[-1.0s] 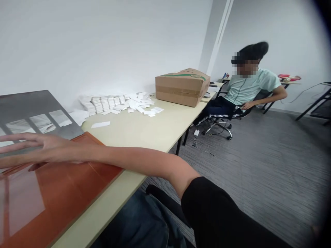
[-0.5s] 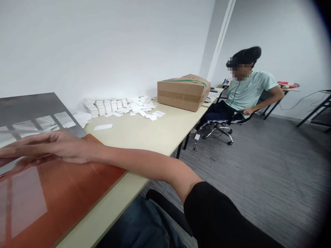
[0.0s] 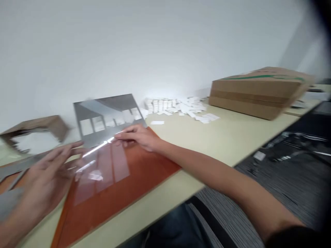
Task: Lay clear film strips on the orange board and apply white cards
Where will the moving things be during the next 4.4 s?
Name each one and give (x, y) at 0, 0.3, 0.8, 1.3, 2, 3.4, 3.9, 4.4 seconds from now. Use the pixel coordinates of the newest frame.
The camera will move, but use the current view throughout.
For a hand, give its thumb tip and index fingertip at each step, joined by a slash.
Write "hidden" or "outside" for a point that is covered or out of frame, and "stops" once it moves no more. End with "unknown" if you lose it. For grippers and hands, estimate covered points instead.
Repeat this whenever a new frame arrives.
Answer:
clear plastic backing sheet: (98, 145) (94, 140) (97, 146) (103, 185) (77, 211) (92, 238) (82, 240) (92, 199)
frosted film strip: (101, 108) (102, 111) (103, 110) (93, 138) (81, 159) (88, 198) (91, 175) (94, 156)
right hand: (115, 137)/(115, 140) (116, 134)/(120, 140) (119, 129)/(121, 130) (107, 146)/(110, 141) (94, 164)/(77, 154) unknown

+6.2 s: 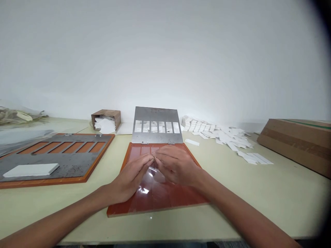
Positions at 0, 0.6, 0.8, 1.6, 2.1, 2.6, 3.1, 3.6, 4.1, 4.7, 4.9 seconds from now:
clear plastic backing sheet: (151, 186) (152, 187) (154, 187) (158, 175) (132, 148) (113, 128) hidden hidden hidden hidden hidden
frosted film strip: hidden hidden hidden (157, 153) (175, 142) (189, 134) (186, 150) (177, 162) (177, 167) (174, 167) (174, 169)
left hand: (152, 161)/(150, 173) (153, 163)/(153, 174) (153, 161)/(155, 173) (155, 162)/(159, 165) unknown
right hand: (158, 161)/(153, 165) (157, 165)/(157, 169) (160, 160)/(158, 166) (158, 156)/(156, 165) (220, 121)/(220, 126) (187, 126)/(189, 129) (179, 128)/(182, 137) (173, 136)/(176, 142) (171, 146)/(172, 150) (170, 143)/(168, 143) (171, 151)/(169, 155)

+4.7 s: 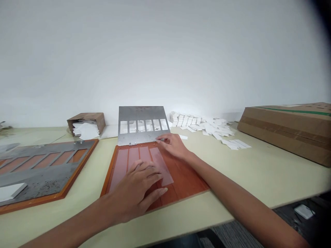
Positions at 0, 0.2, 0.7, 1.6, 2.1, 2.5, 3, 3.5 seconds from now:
left hand: (164, 191)/(167, 181) (159, 182)/(161, 175) (142, 158)/(144, 155) (137, 149)/(138, 148) (138, 149)/(139, 149) (138, 149)/(139, 150) (142, 153)/(145, 151) (136, 152)/(137, 143)
right hand: (158, 141)/(156, 142) (159, 149)/(158, 153) (158, 151)/(152, 149) (157, 151)/(152, 147) (158, 150)/(151, 147) (157, 152)/(151, 146) (158, 148)/(152, 141) (167, 135)/(165, 134)

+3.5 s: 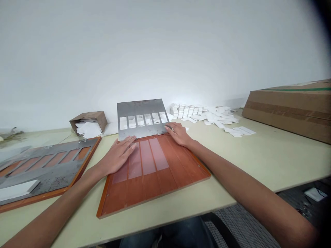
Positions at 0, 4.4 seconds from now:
left hand: (135, 146)/(136, 137) (122, 124)/(118, 127)
right hand: (166, 127)/(165, 127) (172, 127)/(172, 128)

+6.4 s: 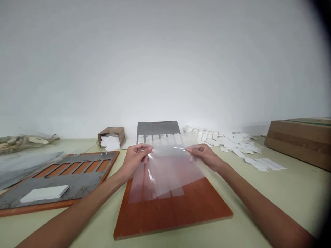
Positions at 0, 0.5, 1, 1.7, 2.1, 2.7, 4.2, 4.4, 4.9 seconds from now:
plastic sheet with frosted strips: (168, 165) (162, 144) (169, 149) (166, 160) (167, 161) (167, 161) (160, 164) (157, 157) (161, 165)
left hand: (153, 149)/(151, 150) (152, 151)/(151, 152) (161, 158)/(160, 162) (168, 164)/(171, 164) (168, 170)/(176, 173) (167, 171)/(170, 180) (159, 163)/(160, 169) (150, 161)/(151, 162) (170, 166)/(168, 180)
right hand: (189, 150)/(185, 151) (183, 152)/(183, 139) (191, 144)/(185, 146) (174, 166)/(170, 158) (171, 170)/(166, 167) (172, 170)/(171, 175) (176, 158)/(175, 162) (176, 157)/(175, 161) (172, 168)/(170, 171)

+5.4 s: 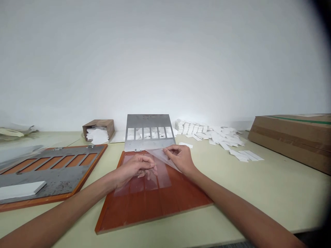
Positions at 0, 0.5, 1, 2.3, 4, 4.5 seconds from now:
plastic sheet with frosted strips: (147, 165) (151, 159) (149, 158) (150, 163) hidden hidden
frosted film strip: (161, 156) (167, 150) (164, 153) (170, 153) (205, 146) (187, 137)
left hand: (157, 166)/(155, 173) (156, 171)/(157, 179) (151, 152)/(154, 169) (147, 153)/(146, 155) unknown
right hand: (164, 150)/(164, 155) (174, 140)/(173, 145) (167, 145)/(166, 149) (176, 140)/(176, 145) (211, 133)/(209, 135) (197, 131)/(196, 133)

